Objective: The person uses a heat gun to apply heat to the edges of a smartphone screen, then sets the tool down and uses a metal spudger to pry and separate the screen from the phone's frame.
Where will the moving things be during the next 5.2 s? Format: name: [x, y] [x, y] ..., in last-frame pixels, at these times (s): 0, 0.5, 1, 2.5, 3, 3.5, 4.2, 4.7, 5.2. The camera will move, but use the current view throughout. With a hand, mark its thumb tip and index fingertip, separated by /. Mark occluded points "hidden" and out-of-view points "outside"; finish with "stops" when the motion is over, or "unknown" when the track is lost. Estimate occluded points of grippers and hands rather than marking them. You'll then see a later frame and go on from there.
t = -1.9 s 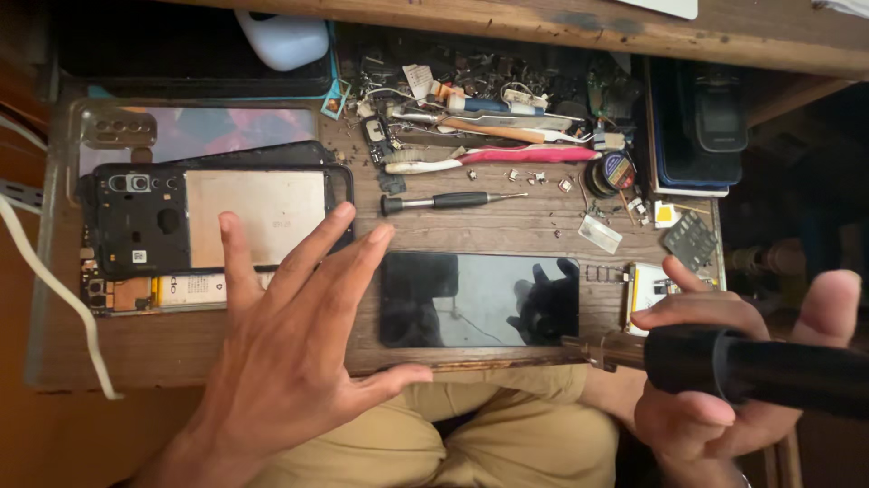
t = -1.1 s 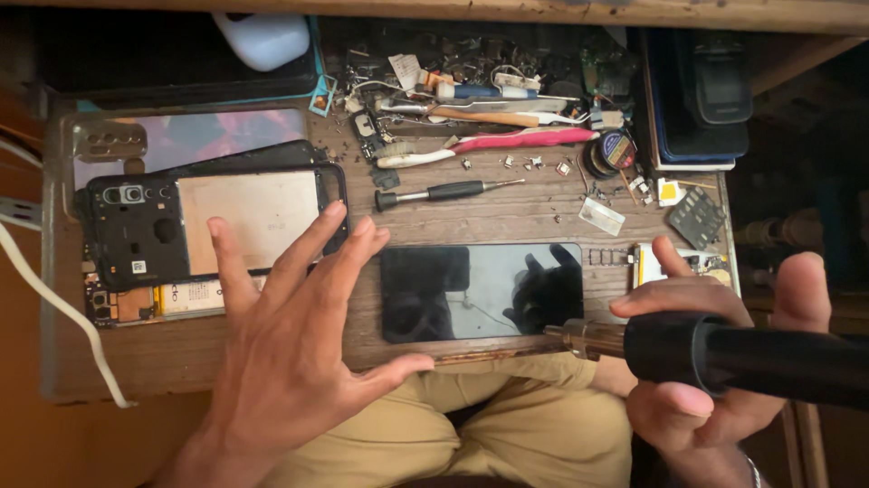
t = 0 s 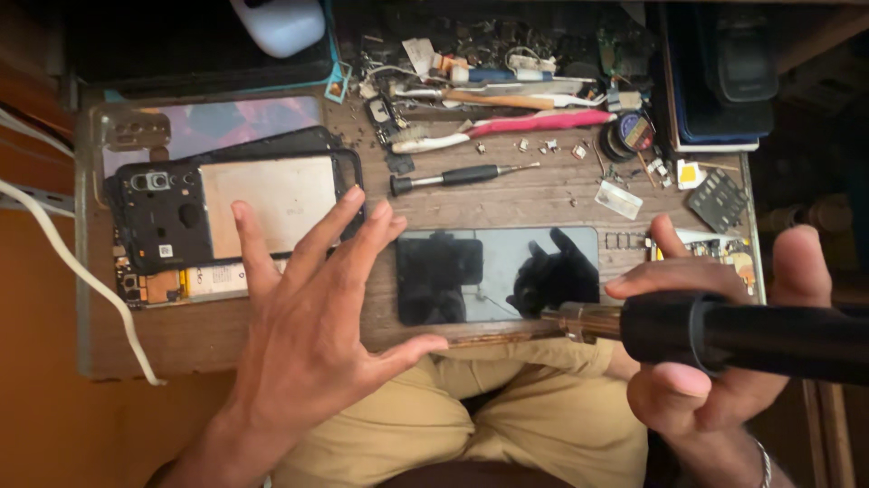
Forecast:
black heat gun: [711, 333] [702, 333] [666, 334] [559, 332] [536, 329] [523, 327] [511, 293] [515, 266] [510, 246]
left hand: [442, 349]/[373, 210] [446, 351]/[368, 211] [442, 354]/[364, 216] [433, 363]/[351, 217] [429, 373]/[347, 216] [440, 403]/[345, 218] [440, 402]/[334, 219] stops
right hand: [665, 369]/[803, 256] [658, 372]/[784, 244] [615, 370]/[744, 245] [509, 359]/[615, 228] [491, 361]/[593, 224] [471, 358]/[563, 222] [461, 335]/[562, 194] [461, 307]/[566, 174] [455, 293]/[569, 152]

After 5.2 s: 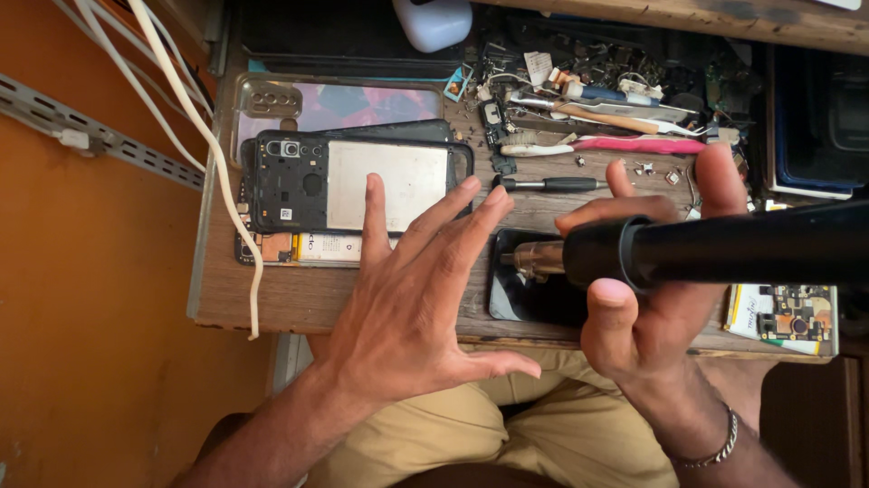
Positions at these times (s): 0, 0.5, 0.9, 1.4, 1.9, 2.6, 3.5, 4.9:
black heat gun: [652, 251] [657, 234] [655, 225] [673, 221] [695, 223] [715, 227] [748, 235] hidden
right hand: [594, 286]/[722, 173] [599, 264]/[728, 153] [600, 260]/[728, 150] [614, 252]/[752, 148] [637, 258]/[767, 166] [659, 259]/[793, 174] [694, 267]/[827, 187] unknown

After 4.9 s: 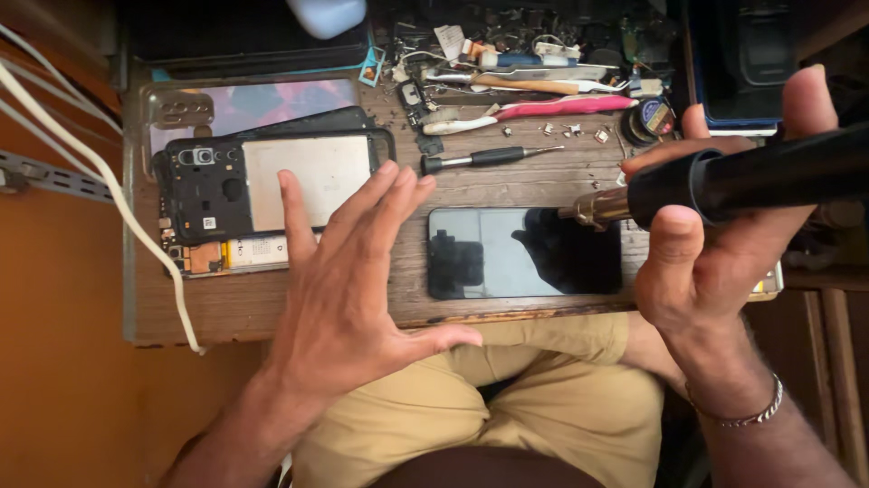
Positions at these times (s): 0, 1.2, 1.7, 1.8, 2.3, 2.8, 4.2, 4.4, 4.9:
black heat gun: hidden [761, 194] [787, 194] [789, 196] [789, 201] [787, 214] [788, 255] [788, 259] [789, 269]

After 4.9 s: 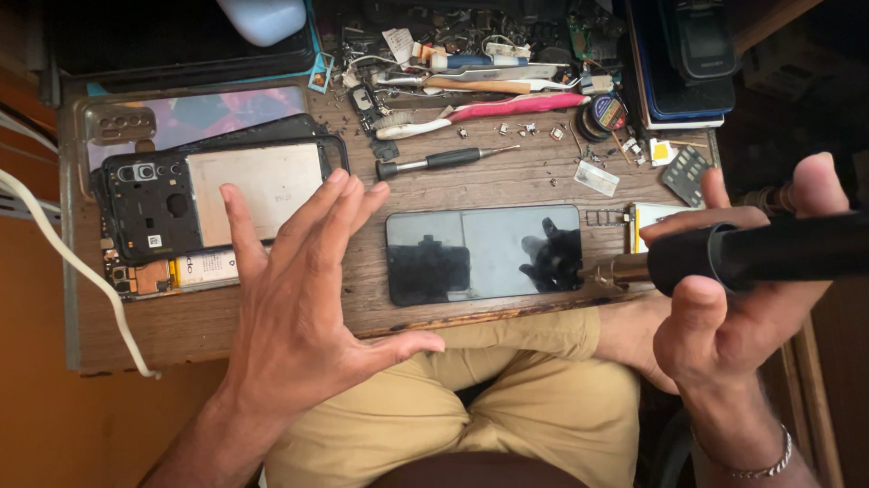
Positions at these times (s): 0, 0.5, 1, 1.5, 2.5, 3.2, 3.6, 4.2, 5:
black heat gun: [730, 258] [718, 267] [697, 273] [658, 276] [616, 279] [580, 275] [567, 278] [549, 273] [515, 276]
right hand: [687, 284]/[809, 196] [673, 296]/[793, 210] [652, 302]/[765, 215] [615, 308]/[735, 206] [574, 313]/[668, 219] [537, 312]/[633, 215] [528, 309]/[620, 208] [506, 306]/[599, 195] [473, 313]/[554, 193]

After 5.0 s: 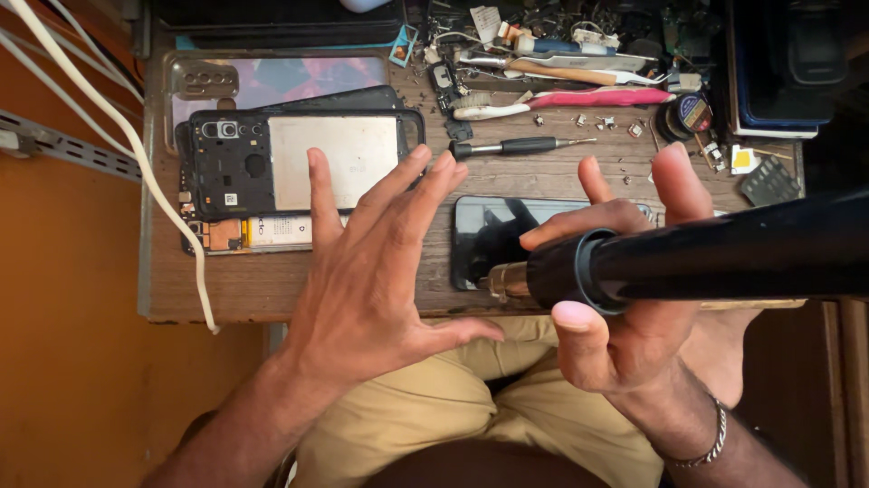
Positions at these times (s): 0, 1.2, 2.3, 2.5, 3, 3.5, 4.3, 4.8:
black heat gun: [614, 268] [596, 190] [614, 235] [621, 195] [629, 158] [641, 224] [689, 269] [719, 268]
right hand: [559, 301]/[673, 186] [537, 229]/[671, 97] [557, 263]/[679, 140] [563, 234]/[690, 113] [575, 200]/[694, 106] [588, 262]/[723, 137] [637, 297]/[773, 201] [677, 308]/[807, 222]

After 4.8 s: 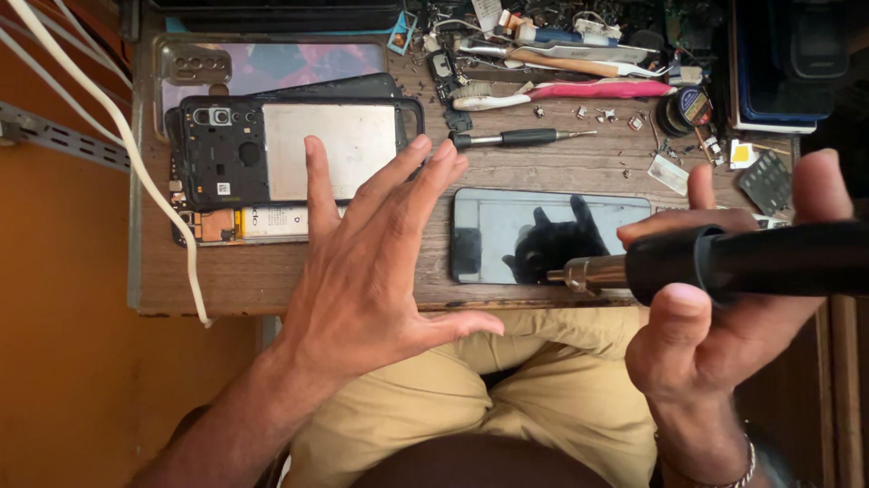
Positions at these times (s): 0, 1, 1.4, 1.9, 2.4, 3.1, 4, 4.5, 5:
black heat gun: [720, 263] [779, 278] [800, 279] [820, 260] [825, 218] [811, 182] [714, 160] [663, 144] [615, 139]
right hand: [677, 303]/[808, 218] [745, 319]/[836, 234] [768, 311]/[832, 244] [797, 286]/[816, 230] [802, 249]/[789, 208] [777, 219]/[823, 158] [680, 191]/[789, 101] [616, 179]/[741, 84] [559, 177]/[688, 76]

